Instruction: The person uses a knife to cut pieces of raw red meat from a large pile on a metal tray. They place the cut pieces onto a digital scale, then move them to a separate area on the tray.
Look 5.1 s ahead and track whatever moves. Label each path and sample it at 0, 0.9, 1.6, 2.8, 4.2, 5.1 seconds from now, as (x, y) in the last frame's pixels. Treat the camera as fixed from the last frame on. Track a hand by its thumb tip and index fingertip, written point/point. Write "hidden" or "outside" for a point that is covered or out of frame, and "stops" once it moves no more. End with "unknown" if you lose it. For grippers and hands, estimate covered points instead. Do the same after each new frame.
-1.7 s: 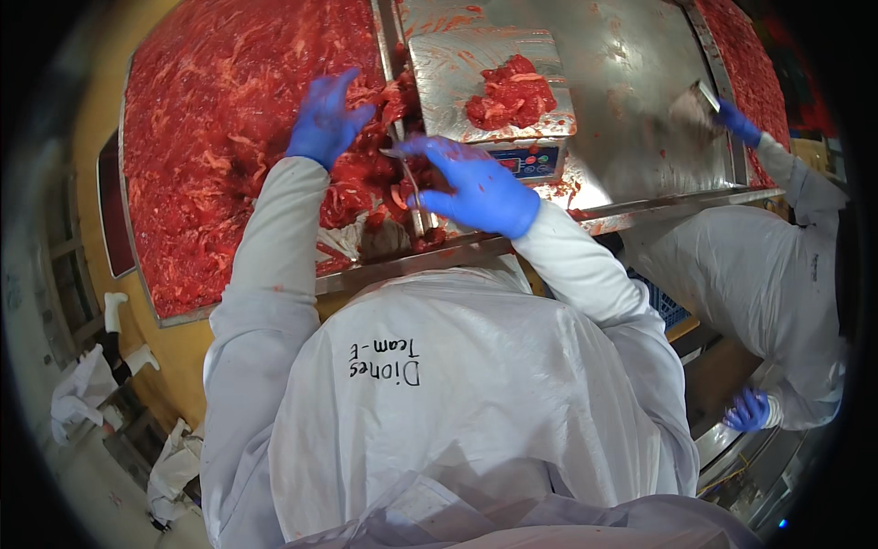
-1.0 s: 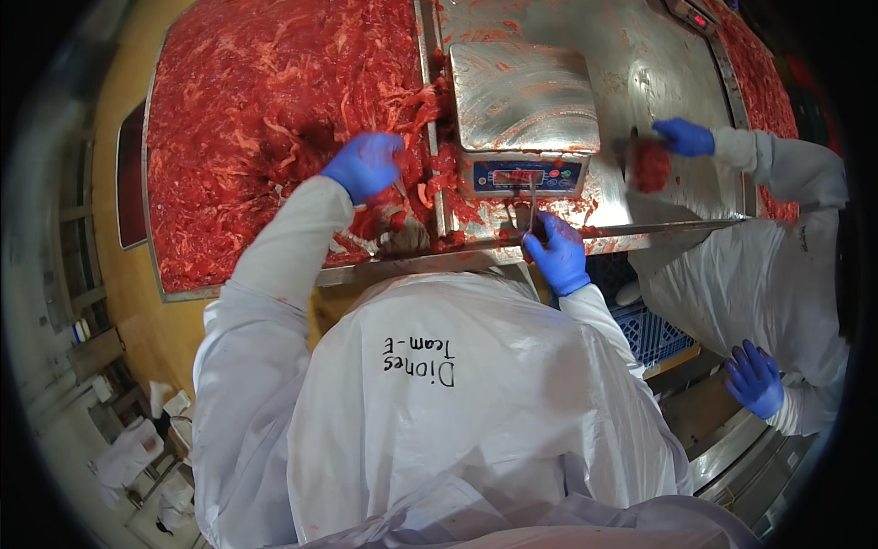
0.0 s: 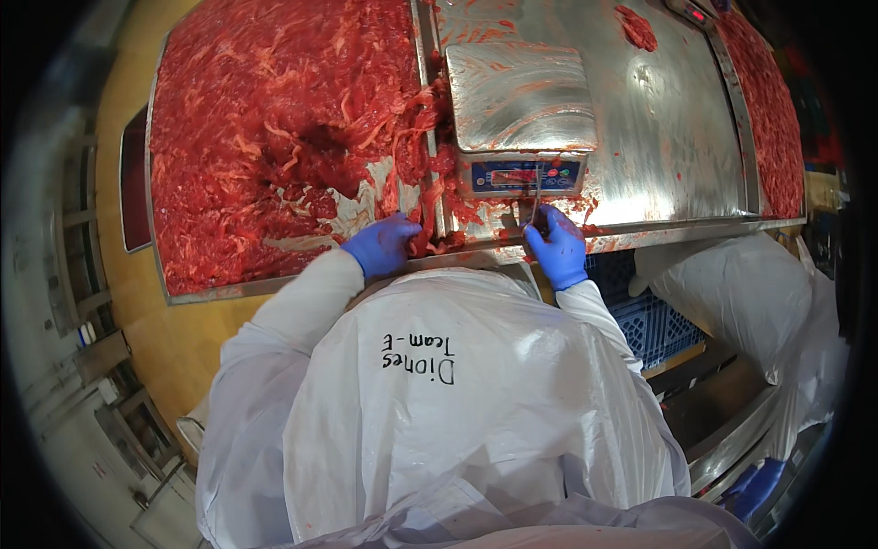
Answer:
metal scissors: (536, 200) (597, 190) (474, 155) (538, 207) (538, 202) (547, 198)
left hand: (406, 253)/(416, 236) (439, 216)/(437, 198) (426, 126)/(423, 117) (387, 80)/(382, 75) (436, 225)/(443, 218) (422, 103)/(421, 98)
right hand: (527, 228)/(540, 208) (568, 212)/(572, 195) (481, 145)/(470, 151) (525, 231)/(541, 206) (528, 228)/(544, 203) (532, 223)/(547, 200)

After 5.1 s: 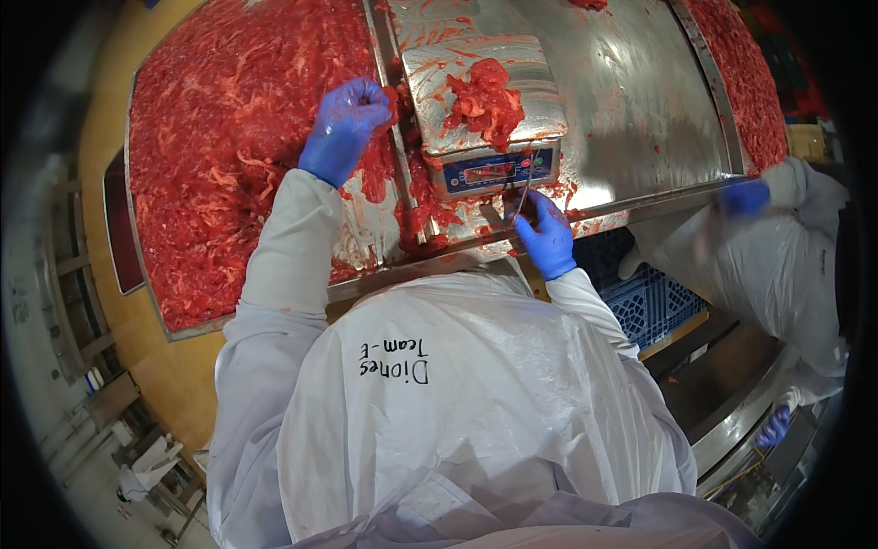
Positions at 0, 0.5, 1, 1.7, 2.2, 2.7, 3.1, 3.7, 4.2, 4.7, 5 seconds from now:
metal scissors: (525, 189) (518, 181) (467, 157) (591, 172) (405, 181) (557, 153) (515, 198) (520, 192) (469, 168) (449, 148) (524, 186)
small red meat strip: (376, 158) (437, 120) (444, 128) (442, 92) hidden hidden hidden hidden hidden hidden hidden
long fatty meat piece: hidden hidden hidden hidden hidden hidden (383, 161) (505, 101) (500, 98) (507, 99) (512, 100)
left hand: (386, 112)/(385, 108) (446, 99)/(449, 80) (423, 156)/(423, 147) (311, 134)/(305, 116) (390, 133)/(388, 109) (302, 164)/(302, 158) (389, 172)/(385, 170) (428, 104)/(435, 70) (416, 163)/(416, 157) (430, 205)/(436, 190) (335, 198)/(331, 179)
right hand: (513, 217)/(526, 192) (509, 196)/(509, 178) (487, 169)/(466, 178) (569, 195)/(568, 186) (422, 193)/(418, 154) (531, 169)/(545, 142) (509, 224)/(521, 198) (512, 219)/(510, 199) (489, 180)/(473, 192) (472, 143)/(458, 151) (531, 193)/(527, 186)

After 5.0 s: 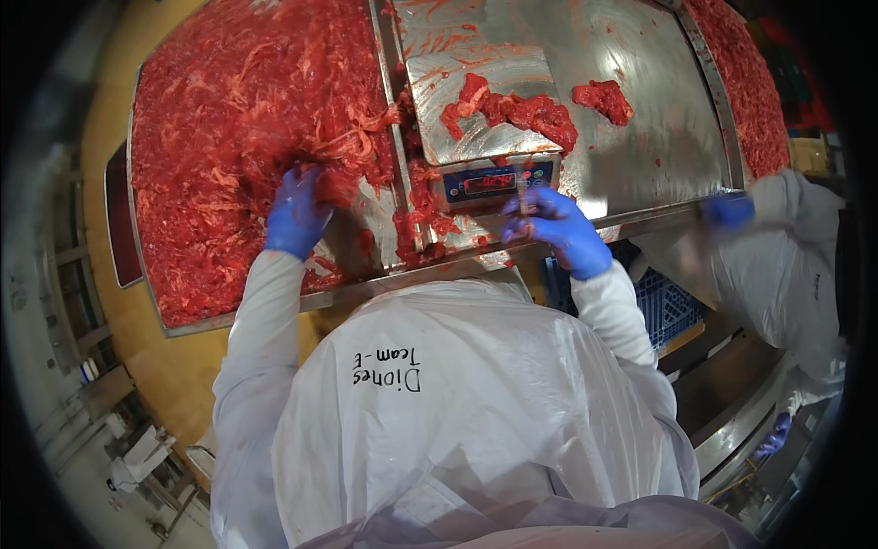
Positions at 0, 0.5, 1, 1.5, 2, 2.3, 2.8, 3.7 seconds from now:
metal scissors: (523, 198) (537, 84) (589, 173) (565, 185) (548, 145) (528, 158) (477, 202) (504, 204)
long fatty meat piece: (513, 111) (491, 106) (502, 107) stops
thin meat scrap: hidden hidden hidden hidden hidden hidden (366, 197) (446, 128)
left hand: (334, 203)/(331, 184) (389, 211)/(389, 210) (421, 231)/(420, 223) (411, 197)/(408, 186) (434, 168)/(429, 164) (429, 141)/(428, 127) (339, 185)/(338, 184) (423, 151)/(427, 134)
right hand: (530, 205)/(525, 197) (510, 99)/(513, 73) (558, 196)/(565, 168) (543, 216)/(544, 192) (530, 191)/(518, 169) (514, 208)/(506, 187) (479, 237)/(474, 221) (505, 235)/(500, 219)

